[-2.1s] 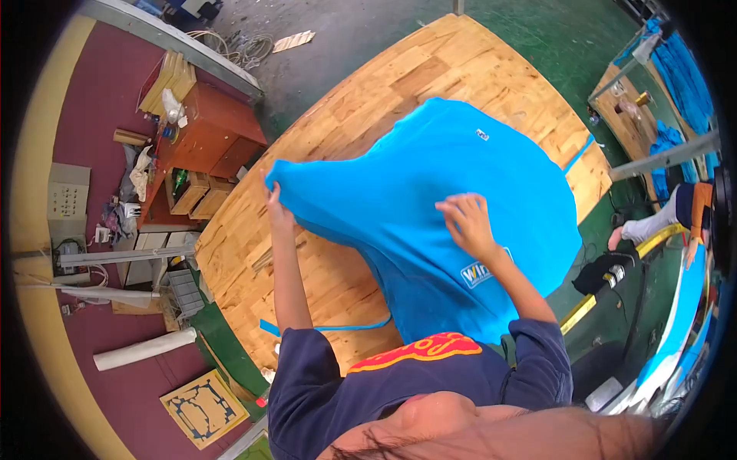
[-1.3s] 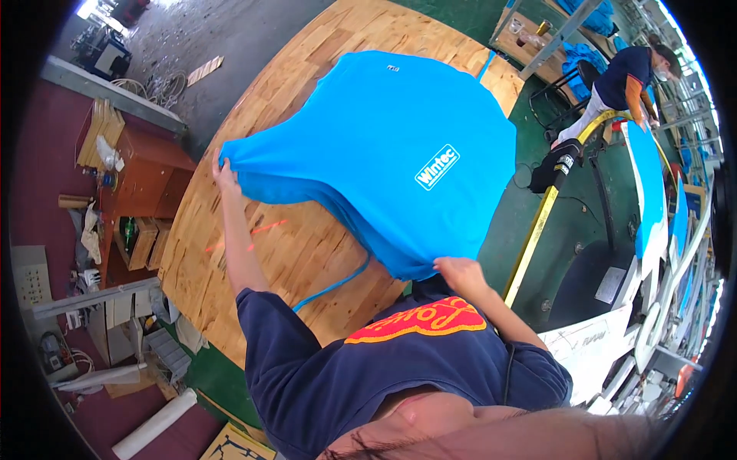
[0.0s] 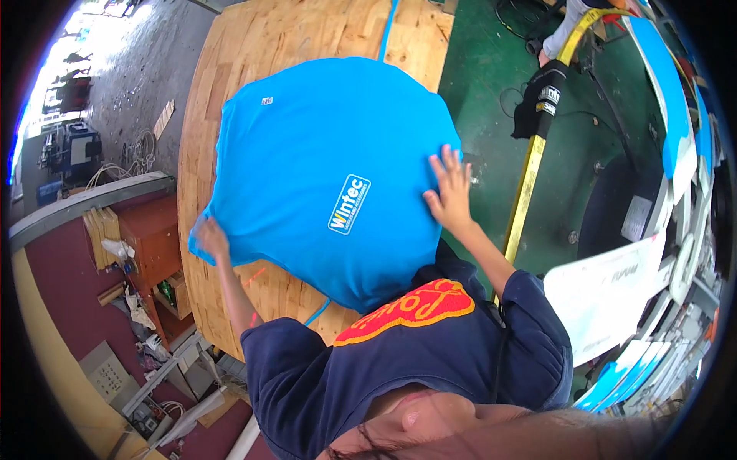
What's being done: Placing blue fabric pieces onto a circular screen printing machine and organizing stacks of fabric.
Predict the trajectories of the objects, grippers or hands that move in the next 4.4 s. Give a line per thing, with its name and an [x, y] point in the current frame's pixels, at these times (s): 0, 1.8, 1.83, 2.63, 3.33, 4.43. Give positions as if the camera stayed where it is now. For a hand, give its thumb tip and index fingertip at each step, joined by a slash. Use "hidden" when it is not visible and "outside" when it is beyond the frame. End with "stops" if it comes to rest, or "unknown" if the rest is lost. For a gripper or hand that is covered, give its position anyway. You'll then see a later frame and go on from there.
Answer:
blue Wintec fabric piece: [328, 178] [322, 141] stops
blue Wintec fabric piece: hidden [562, 312] [562, 311] [559, 355] [518, 396] [331, 424]
left hand: [210, 216]/[198, 211] [629, 247]/[617, 246] [630, 245]/[619, 243] [531, 361]/[530, 357] [463, 387]/[481, 382] [228, 417]/[217, 413]
right hand: [424, 191]/[433, 157] [548, 359]/[558, 359] [547, 359]/[557, 359] [562, 363]/[569, 363] [564, 407]/[571, 406] unknown

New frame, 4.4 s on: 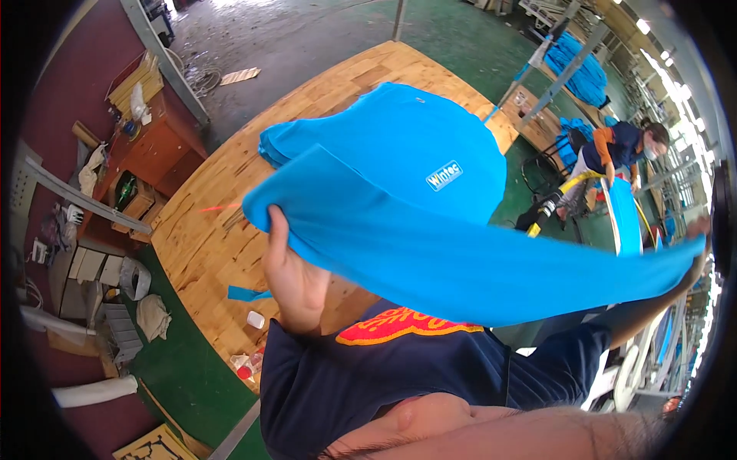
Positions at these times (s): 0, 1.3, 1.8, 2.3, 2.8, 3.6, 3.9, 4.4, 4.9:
blue Wintec fabric piece: [449, 262] [394, 165] [402, 155] [405, 158] [413, 167] [423, 162] [422, 160] [420, 159] [431, 154]
left hand: [262, 214]/[283, 178] [260, 142]/[250, 141] [286, 137]/[282, 131] [411, 252]/[415, 245] [418, 119]/[419, 120] [408, 103]/[407, 101] [406, 94]/[405, 89] [379, 94]/[376, 92] [430, 137]/[433, 125]
right hand: [688, 231]/[691, 210] [407, 119]/[404, 108] [432, 254]/[435, 241] [425, 259]/[427, 253] [478, 163]/[483, 162] [486, 137]/[489, 137] [483, 141]/[486, 142] [491, 161]/[495, 167] [501, 181]/[502, 188]

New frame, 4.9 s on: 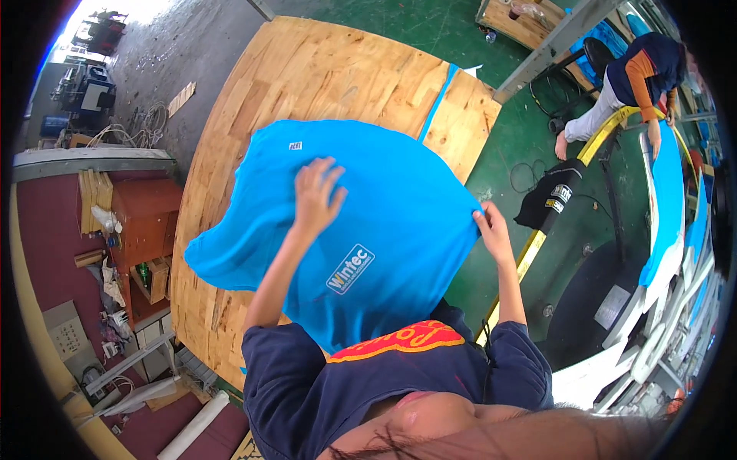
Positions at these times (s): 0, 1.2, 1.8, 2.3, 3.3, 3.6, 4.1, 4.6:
left hand: [341, 190]/[339, 170] [397, 351]/[402, 341] [364, 358]/[366, 355] [347, 345]/[348, 340] [351, 359]/[351, 353] [371, 324]/[368, 308] [310, 310]/[305, 297] [245, 244]/[232, 231]
right hand: [471, 214]/[475, 219] [452, 287]/[447, 282] [430, 315]/[430, 316] [395, 343]/[402, 351] [419, 338]/[406, 330] [388, 297]/[379, 285] [410, 282]/[409, 260] [422, 188]/[429, 163]

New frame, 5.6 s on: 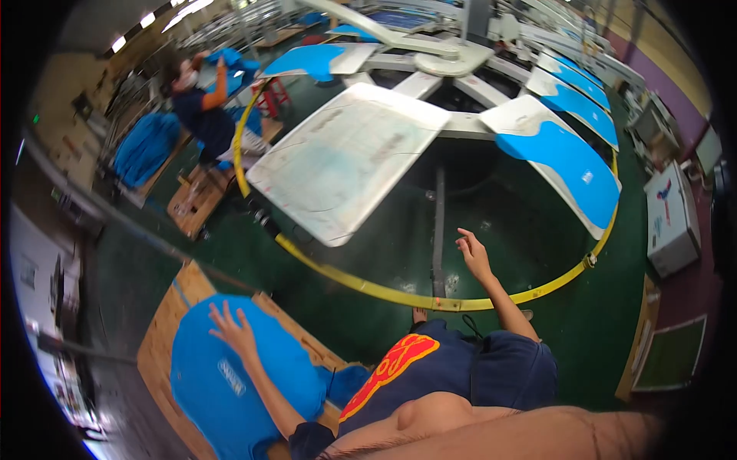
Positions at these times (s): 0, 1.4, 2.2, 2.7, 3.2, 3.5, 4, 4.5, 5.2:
blue Wintec fabric piece: [570, 167] [509, 160] [449, 271] outside hidden [201, 434] [211, 424] [215, 417] [189, 418]
left hand: [240, 313]/[226, 305] [461, 191]/[458, 194] [331, 375]/[350, 327] outside outside outside outside outside outside
right hand: [461, 241]/[460, 230] [498, 219]/[506, 203] [517, 109]/[517, 98] [248, 91]/[225, 86] [109, 333]/[108, 333] [175, 381]/[175, 379] [184, 393]/[182, 391] [300, 391]/[290, 386] [277, 364]/[274, 363]

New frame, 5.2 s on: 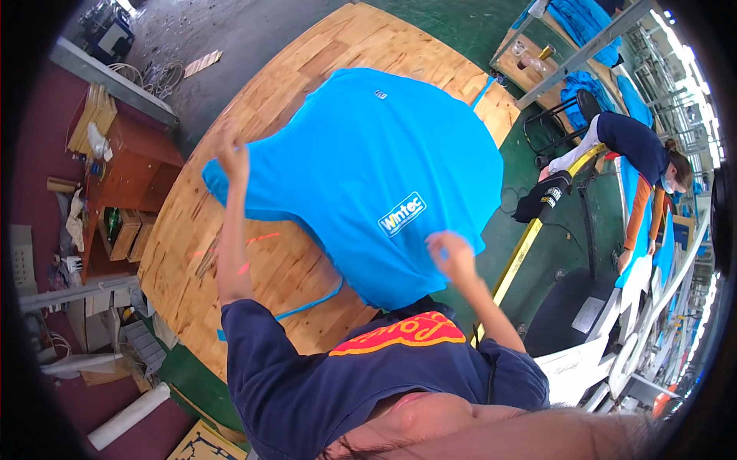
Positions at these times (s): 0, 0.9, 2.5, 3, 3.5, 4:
blue Wintec fabric piece: [380, 178] [369, 201] [382, 183] [380, 181] [383, 175] [409, 104]
left hand: [236, 132]/[232, 123] [385, 89]/[387, 84] [410, 307]/[429, 285] [374, 333]/[382, 321] [363, 301]/[366, 298] [363, 298]/[357, 293]
right hand: [433, 250]/[435, 246] [490, 159]/[492, 159] [451, 260]/[457, 239] [421, 312]/[420, 299] [397, 312]/[398, 307] [417, 321]/[419, 303]

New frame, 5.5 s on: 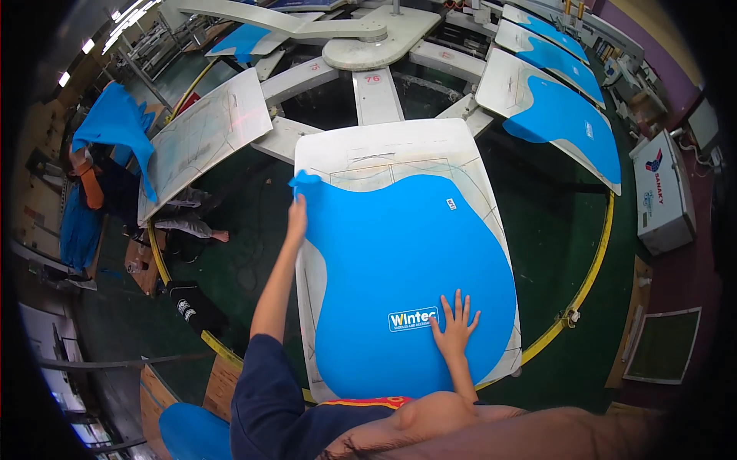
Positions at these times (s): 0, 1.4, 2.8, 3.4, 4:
blue Wintec fabric piece: [409, 276] hidden outside outside outside

